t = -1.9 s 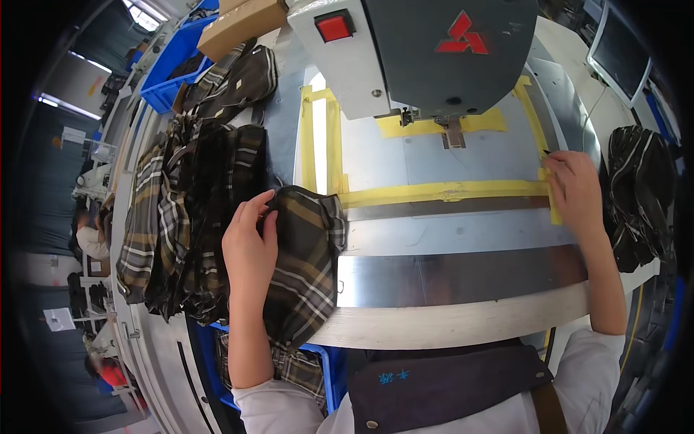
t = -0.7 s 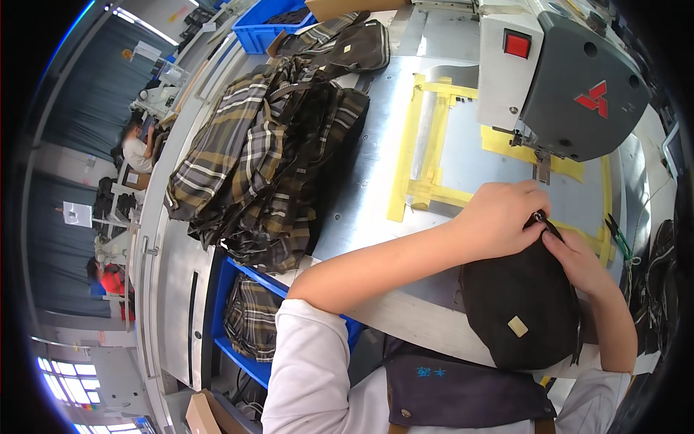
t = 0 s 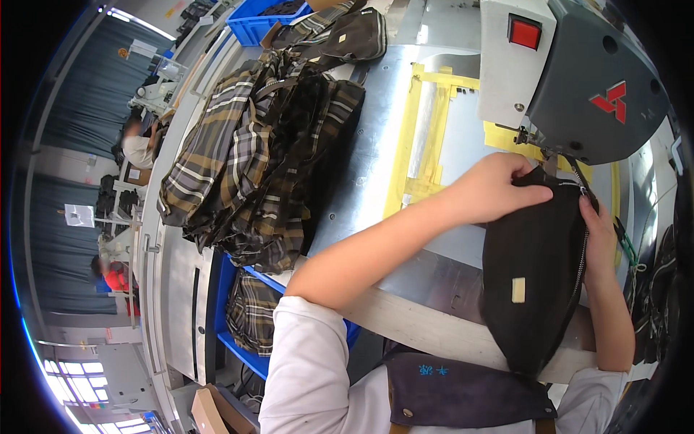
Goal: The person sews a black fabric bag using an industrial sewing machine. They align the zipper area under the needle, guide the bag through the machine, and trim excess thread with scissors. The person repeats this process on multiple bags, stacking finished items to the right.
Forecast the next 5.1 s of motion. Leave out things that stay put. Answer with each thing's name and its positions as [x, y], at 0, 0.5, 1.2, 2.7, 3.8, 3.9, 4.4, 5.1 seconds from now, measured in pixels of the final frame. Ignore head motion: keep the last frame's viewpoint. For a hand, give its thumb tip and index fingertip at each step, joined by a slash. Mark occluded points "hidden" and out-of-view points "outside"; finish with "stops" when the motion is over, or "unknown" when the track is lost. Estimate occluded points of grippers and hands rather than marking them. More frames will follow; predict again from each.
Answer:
black zippered bag with plaid lining: [534, 271] [504, 280] [492, 287] [502, 282] [497, 280] stops
left hand: [540, 198]/[530, 183] [538, 202]/[529, 188] [529, 215]/[532, 204] [518, 218]/[524, 218] [524, 213]/[522, 203] [521, 213]/[521, 203] [509, 215]/[524, 208] [522, 219]/[520, 211]
right hand: [578, 200]/[570, 189] [549, 212]/[554, 208] [549, 216]/[546, 210] [536, 211]/[543, 210] [541, 220]/[544, 210] [541, 227]/[545, 215] [538, 224]/[548, 216] [535, 223]/[537, 223]

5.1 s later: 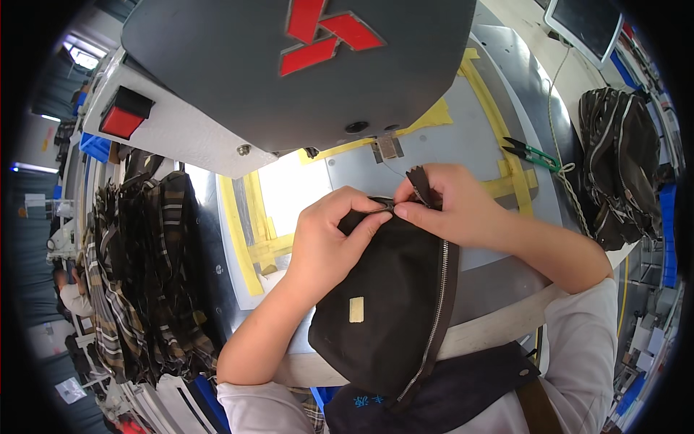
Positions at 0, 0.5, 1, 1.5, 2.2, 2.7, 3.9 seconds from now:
left hand: [381, 217]/[373, 211] [374, 211]/[369, 205] [377, 218]/[373, 208] [376, 215]/[368, 210] [377, 208]/[372, 191] [373, 209]/[368, 202] [370, 205]/[367, 198]
right hand: [399, 212]/[404, 208] [406, 189]/[404, 187] [400, 208]/[399, 201] [393, 205]/[394, 200] [398, 207]/[400, 202] stops

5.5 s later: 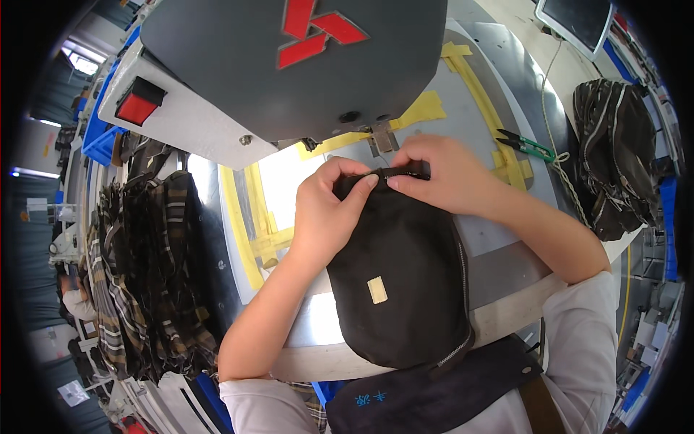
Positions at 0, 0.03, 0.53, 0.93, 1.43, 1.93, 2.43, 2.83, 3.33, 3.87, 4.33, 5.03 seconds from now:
black zippered bag with plaid lining: [399, 269] [399, 269] [403, 267] [413, 254] [407, 241] [406, 242] [404, 244] [407, 241] [404, 243] stops
left hand: [369, 178]/[362, 178] [369, 179]/[362, 178] [370, 176]/[360, 174] [370, 162]/[359, 157] [365, 146]/[357, 136] [371, 148]/[364, 135] [367, 142]/[359, 134] [374, 174]/[363, 152] [383, 198]/[376, 158] stops
right hand: [394, 183]/[402, 170] [394, 185]/[402, 171] [403, 168]/[408, 163] [399, 144]/[403, 139] [404, 138]/[396, 138] [408, 153]/[392, 148] [405, 163]/[386, 149] [402, 163]/[384, 151] [404, 141]/[403, 131] [402, 141]/[409, 134] [405, 140]/[396, 134] [406, 132]/[408, 128]

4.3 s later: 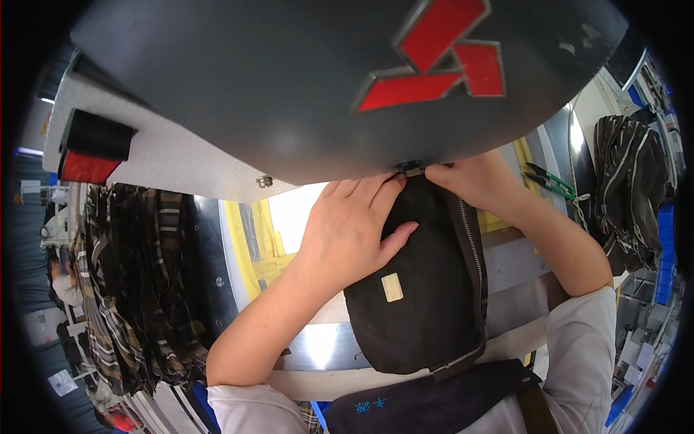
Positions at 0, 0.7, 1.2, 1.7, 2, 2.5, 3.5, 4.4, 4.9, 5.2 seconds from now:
left hand: [403, 224]/[398, 184] [406, 224]/[401, 183] [406, 223]/[401, 181] [403, 222]/[398, 178] [399, 222]/[400, 175] [398, 224]/[396, 175] [392, 220]/[390, 171] [387, 212]/[383, 170] [399, 217]/[396, 176] [406, 216]/[399, 180]
right hand: [432, 162]/[421, 155] [432, 154]/[434, 148] [433, 155]/[423, 152] [437, 169]/[427, 172] [427, 170]/[423, 170] [437, 194]/[419, 172] [435, 190]/[418, 167] [434, 181]/[418, 161] [443, 189]/[422, 170] [451, 180]/[428, 168]

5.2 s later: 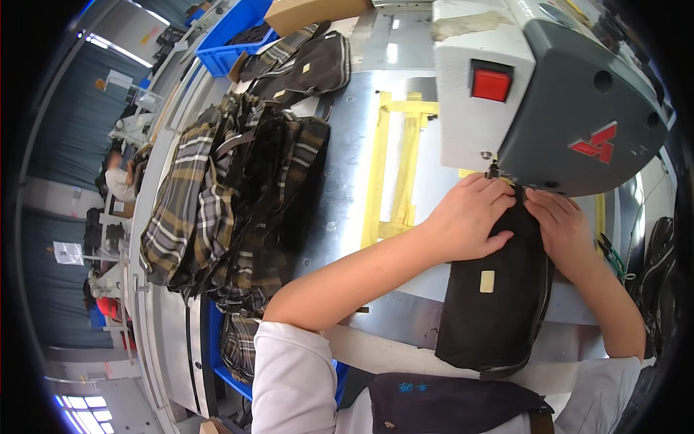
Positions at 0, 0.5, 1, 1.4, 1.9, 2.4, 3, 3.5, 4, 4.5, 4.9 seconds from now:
black zippered bag with plaid lining: [499, 284] [499, 282] [498, 275] [497, 277] [472, 282] [454, 339] [456, 331] [456, 334] [454, 338] [459, 330] [473, 330]
green thread snips: [612, 255] [612, 255] [612, 255] [612, 255] [612, 255] [612, 255] [589, 251] [534, 245] [542, 240] [549, 222] [586, 230]
left hand: [506, 235]/[512, 204] [508, 233]/[514, 201] [507, 215]/[509, 189] [502, 212]/[504, 189] [487, 191]/[473, 178] [475, 300]/[484, 284] [478, 297]/[492, 282] [485, 302]/[497, 286] [482, 301]/[493, 287] [484, 283]/[487, 274] [505, 264]/[505, 254]
right hand: [544, 221]/[532, 204] [545, 216]/[532, 199] [549, 208]/[534, 191] [542, 208]/[533, 193] [516, 211]/[518, 202] [573, 286]/[579, 272] [584, 259]/[591, 245] [527, 255]/[541, 242] [534, 247]/[546, 239] [540, 226]/[551, 223] [524, 275]/[526, 266]

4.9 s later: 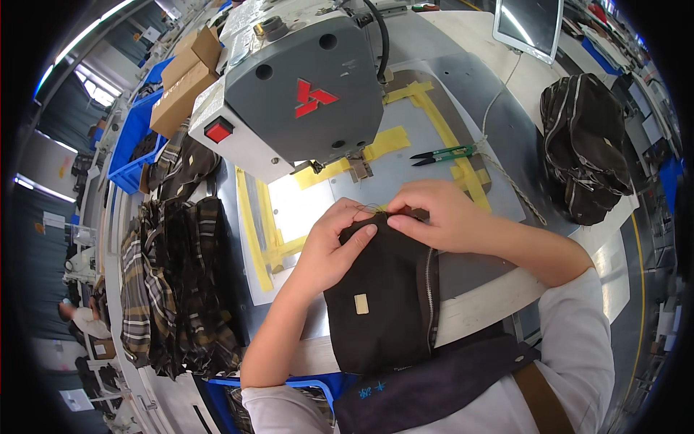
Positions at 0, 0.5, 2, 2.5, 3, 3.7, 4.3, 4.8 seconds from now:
black zippered bag with plaid lining: [383, 291] [388, 288] [390, 296] [391, 297] [389, 298] [402, 299] [415, 278] [402, 272]
left hand: [374, 226]/[373, 218] [384, 235]/[377, 226] [380, 267]/[376, 270] [380, 265]/[375, 268] [379, 255]/[375, 255] [347, 261]/[316, 220] [372, 234]/[366, 220] [370, 212]/[360, 207]
right hand: [394, 224]/[397, 217] [388, 215]/[390, 217] [414, 256]/[409, 250] [417, 261]/[412, 255] [410, 246]/[406, 243] [403, 269]/[387, 250] [395, 215]/[392, 199] [384, 204]/[382, 191]

